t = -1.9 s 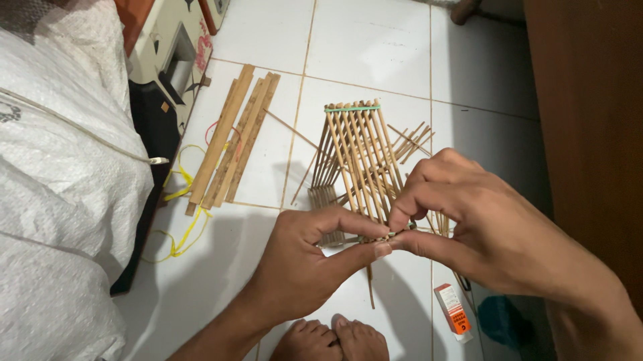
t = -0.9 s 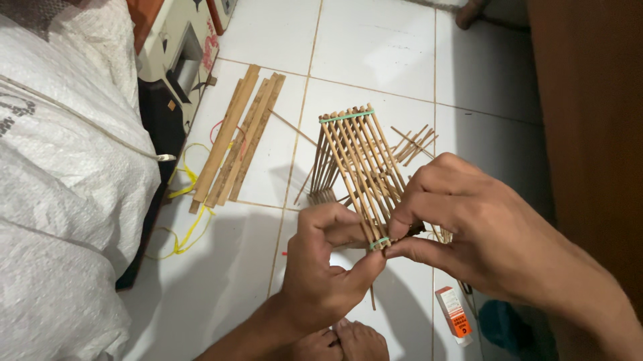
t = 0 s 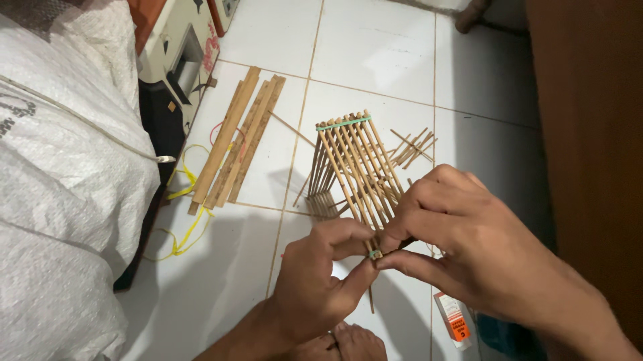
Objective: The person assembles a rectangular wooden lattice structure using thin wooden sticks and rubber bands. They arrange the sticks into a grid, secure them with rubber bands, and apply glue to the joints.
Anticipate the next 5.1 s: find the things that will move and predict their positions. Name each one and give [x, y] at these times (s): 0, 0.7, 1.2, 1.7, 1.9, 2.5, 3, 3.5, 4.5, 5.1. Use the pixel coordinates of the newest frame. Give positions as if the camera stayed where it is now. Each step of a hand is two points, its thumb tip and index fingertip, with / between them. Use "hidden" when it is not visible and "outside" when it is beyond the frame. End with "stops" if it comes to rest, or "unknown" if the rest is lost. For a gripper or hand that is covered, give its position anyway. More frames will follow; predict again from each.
wooden stick lattice frame: [356, 185] [355, 183] [356, 181] [356, 183] [360, 181] [370, 184] [371, 187] [370, 185] [368, 192] [362, 196]
left hand: [375, 260]/[355, 226] [374, 257]/[359, 224] [379, 258]/[359, 217] [399, 253]/[380, 197] [398, 248]/[383, 195] [405, 249]/[402, 206] [404, 253]/[405, 212] [400, 258]/[388, 191] [340, 140]/[351, 111] [334, 214]/[292, 146]
right hand: [385, 270]/[391, 245] [385, 267]/[391, 244] [379, 270]/[384, 241] [420, 252]/[419, 231] [423, 256]/[421, 234] [421, 264]/[431, 245] [418, 272]/[425, 247] [414, 268]/[423, 247] [431, 244]/[436, 225] [430, 231]/[433, 200]

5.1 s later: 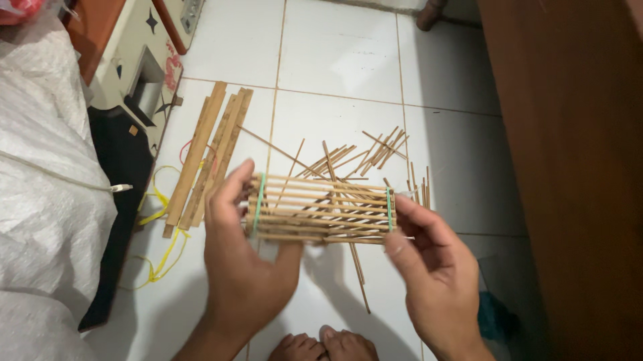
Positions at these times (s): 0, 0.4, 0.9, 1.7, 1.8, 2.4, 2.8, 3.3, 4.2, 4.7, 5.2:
wooden stick lattice frame: [321, 209] [347, 271] [375, 278] [352, 270] [350, 272] [362, 279] [368, 285] [369, 264] [364, 284] stops
left hand: [295, 230]/[245, 168] [322, 298]/[306, 225] [365, 254]/[365, 215] [358, 243]/[357, 221] [358, 242]/[357, 220] [366, 244]/[364, 222] [344, 251]/[359, 217] [353, 204]/[361, 181] [350, 225]/[364, 209] [353, 224]/[364, 213] [355, 221]/[362, 203]
right hand: [392, 235]/[394, 204] [388, 221]/[385, 200] [399, 250]/[404, 212] [392, 245]/[390, 213] [398, 244]/[393, 211] [406, 233]/[396, 208] [400, 245]/[390, 216] [384, 188]/[377, 170] [382, 234]/[376, 208] [376, 237]/[367, 206] [369, 229]/[366, 205]

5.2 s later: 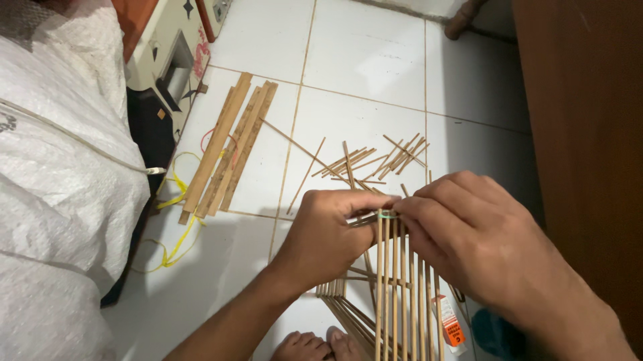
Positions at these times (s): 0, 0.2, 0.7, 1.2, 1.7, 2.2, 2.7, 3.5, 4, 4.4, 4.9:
wooden stick lattice frame: [394, 286] [391, 287] [391, 285] [391, 283] [385, 280] [383, 270] [373, 241] [366, 239] [368, 247] [364, 222] [369, 178]
left hand: [388, 223]/[396, 205] [384, 224]/[387, 208] [374, 224]/[378, 214] [370, 219]/[368, 220] [365, 209]/[367, 200] [348, 217]/[352, 196] [379, 213]/[370, 210] [388, 243]/[383, 237] [406, 278]/[403, 265] [406, 293]/[400, 291] [398, 314]/[401, 299]
right hand: [405, 232]/[405, 208] [400, 235]/[400, 209] [391, 232]/[389, 209] [383, 228]/[383, 206] [385, 214]/[379, 192] [410, 189]/[392, 190] [418, 192]/[401, 178] [412, 226]/[407, 208] [417, 259]/[416, 234] [407, 291]/[411, 257] [397, 321]/[418, 286]

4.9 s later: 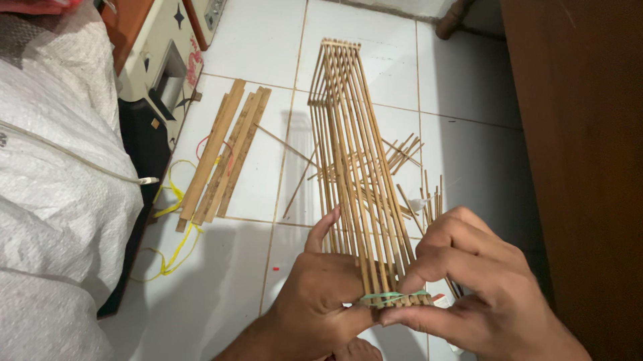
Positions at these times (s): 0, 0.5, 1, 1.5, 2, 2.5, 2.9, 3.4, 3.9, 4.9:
wooden stick lattice frame: [357, 180] [357, 170] [340, 178] [326, 144] [362, 218] [386, 232] [398, 243] [371, 255] stops
left hand: [391, 315]/[394, 300] [393, 332]/[386, 310] [388, 302]/[393, 282] [338, 259]/[345, 249] [301, 243]/[278, 211] [309, 253]/[300, 229] [322, 267]/[304, 232] [309, 266]/[302, 244] stops
right hand: [388, 322]/[408, 286] [378, 347]/[372, 272] [396, 248]/[398, 175] [349, 231]/[358, 195] [352, 263]/[355, 235] [365, 256]/[367, 237] [386, 233]/[370, 227] [365, 246]/[361, 229] [350, 289]/[358, 266] [354, 285]/[357, 265]

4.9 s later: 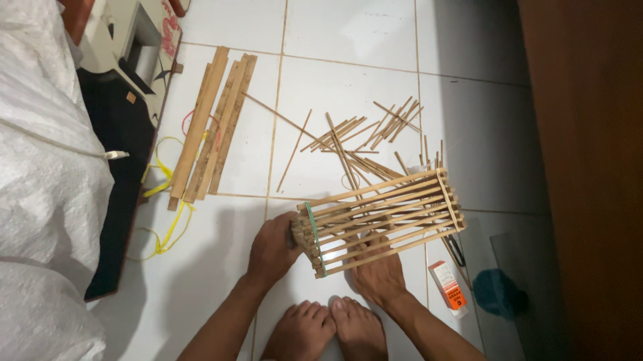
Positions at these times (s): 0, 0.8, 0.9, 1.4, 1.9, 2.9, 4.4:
wooden stick lattice frame: [372, 225] [374, 214] [373, 213] [373, 207] [377, 218] [388, 225] [396, 224]
right hand: [351, 256]/[354, 236] [349, 253]/[349, 227] [350, 252]/[352, 226] [350, 246]/[352, 221] [347, 248]/[350, 210] [332, 271]/[314, 248] [323, 252]/[309, 234]

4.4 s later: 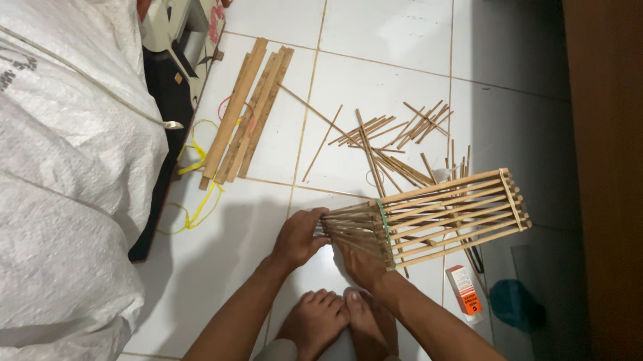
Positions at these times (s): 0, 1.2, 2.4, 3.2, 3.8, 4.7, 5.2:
wooden stick lattice frame: [420, 223] [422, 219] [425, 225] [417, 236] [414, 221] [410, 227] [394, 228]
left hand: [330, 241]/[327, 210] [328, 242]/[326, 212] [329, 244]/[321, 202] [336, 251]/[335, 223] [322, 243]/[321, 198] [322, 238]/[321, 201] [317, 233]/[322, 197]
right hand: [343, 245]/[330, 226] [341, 240]/[333, 225] [351, 261]/[338, 230] [343, 263]/[333, 234] [338, 251]/[327, 227] [353, 261]/[342, 242] [393, 218]/[387, 215]

